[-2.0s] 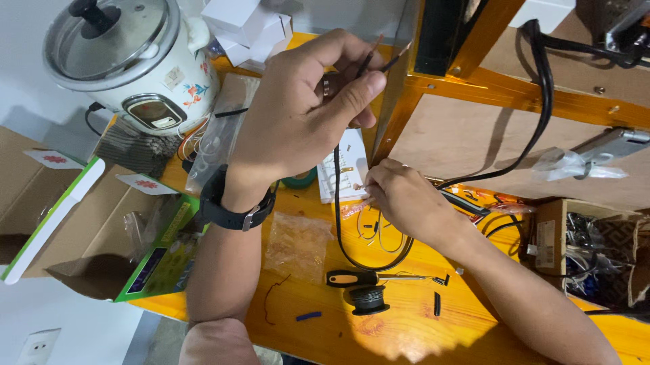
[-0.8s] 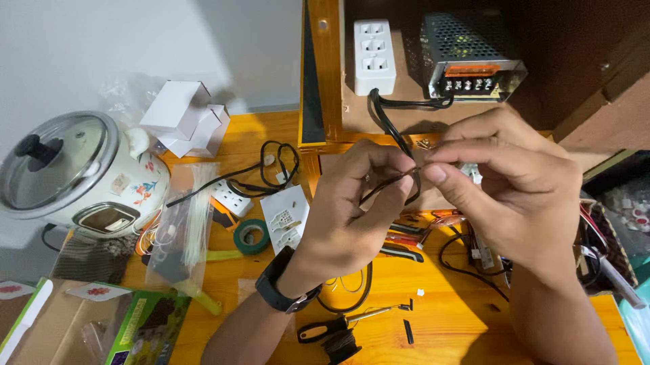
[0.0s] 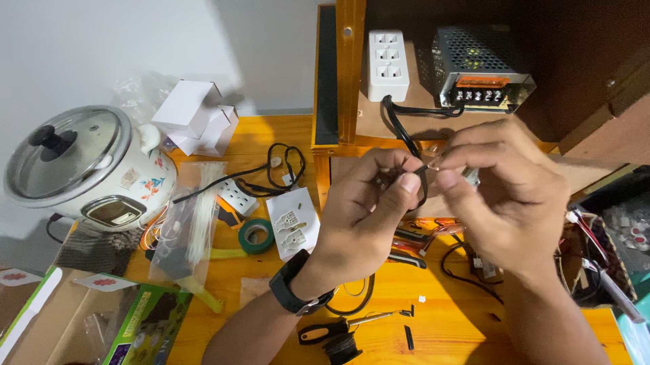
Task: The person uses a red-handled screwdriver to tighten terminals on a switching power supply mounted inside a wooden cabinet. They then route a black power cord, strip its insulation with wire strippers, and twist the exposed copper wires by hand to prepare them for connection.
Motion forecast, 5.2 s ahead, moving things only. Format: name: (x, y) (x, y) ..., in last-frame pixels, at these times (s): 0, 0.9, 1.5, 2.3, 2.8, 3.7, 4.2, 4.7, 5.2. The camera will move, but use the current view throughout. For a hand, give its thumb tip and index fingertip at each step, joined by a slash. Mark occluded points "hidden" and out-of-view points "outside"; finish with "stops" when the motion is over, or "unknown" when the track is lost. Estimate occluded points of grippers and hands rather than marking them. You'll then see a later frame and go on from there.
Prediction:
black power cord: (419, 203) (411, 210) (395, 193) (408, 211) stops
brass plug pin: (436, 160) (447, 154) (427, 165) (438, 177) (434, 187) (433, 191) (431, 195) (419, 196) (426, 184)
left hand: (411, 181)/(417, 175) (402, 171)/(396, 163) (420, 194)/(413, 180) (405, 179)/(407, 166) (405, 182)/(413, 172) (416, 196)/(419, 184) (415, 198)/(420, 188) (399, 200)/(408, 189) (396, 185)/(399, 176)
right hand: (445, 168)/(446, 161) (470, 161)/(461, 154) (435, 182)/(438, 169) (468, 165)/(470, 164) (458, 169)/(463, 171) (447, 177)/(457, 170) (445, 181)/(442, 185) (437, 188)/(434, 182) (460, 172)/(446, 169)

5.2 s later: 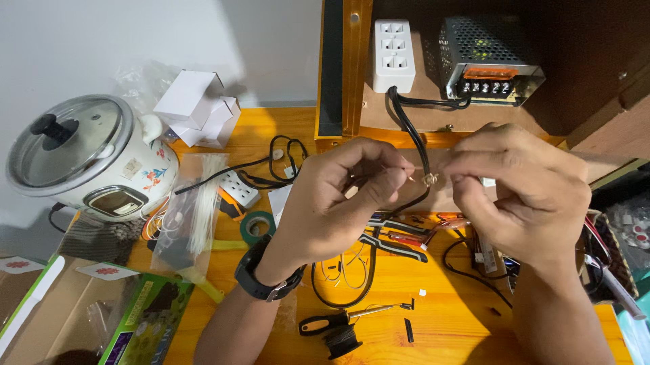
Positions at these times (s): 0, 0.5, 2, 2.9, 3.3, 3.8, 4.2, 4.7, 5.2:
brass plug pin: (432, 178) (429, 144) (448, 119) stops
left hand: (401, 179)/(404, 171) (402, 175)/(399, 169) (395, 182)/(402, 173) (404, 189)/(409, 177) (404, 192)/(411, 180) (408, 190)/(409, 175) (413, 197)/(418, 185) (407, 183)/(404, 175) (406, 184)/(408, 169)
right hand: (465, 167)/(452, 164) (468, 158)/(453, 140) (425, 185)/(428, 187) (438, 181)/(430, 186) (441, 184)/(442, 181) (448, 189)/(442, 177) (446, 173)/(447, 184) (418, 178)/(434, 173) (422, 189)/(421, 174)

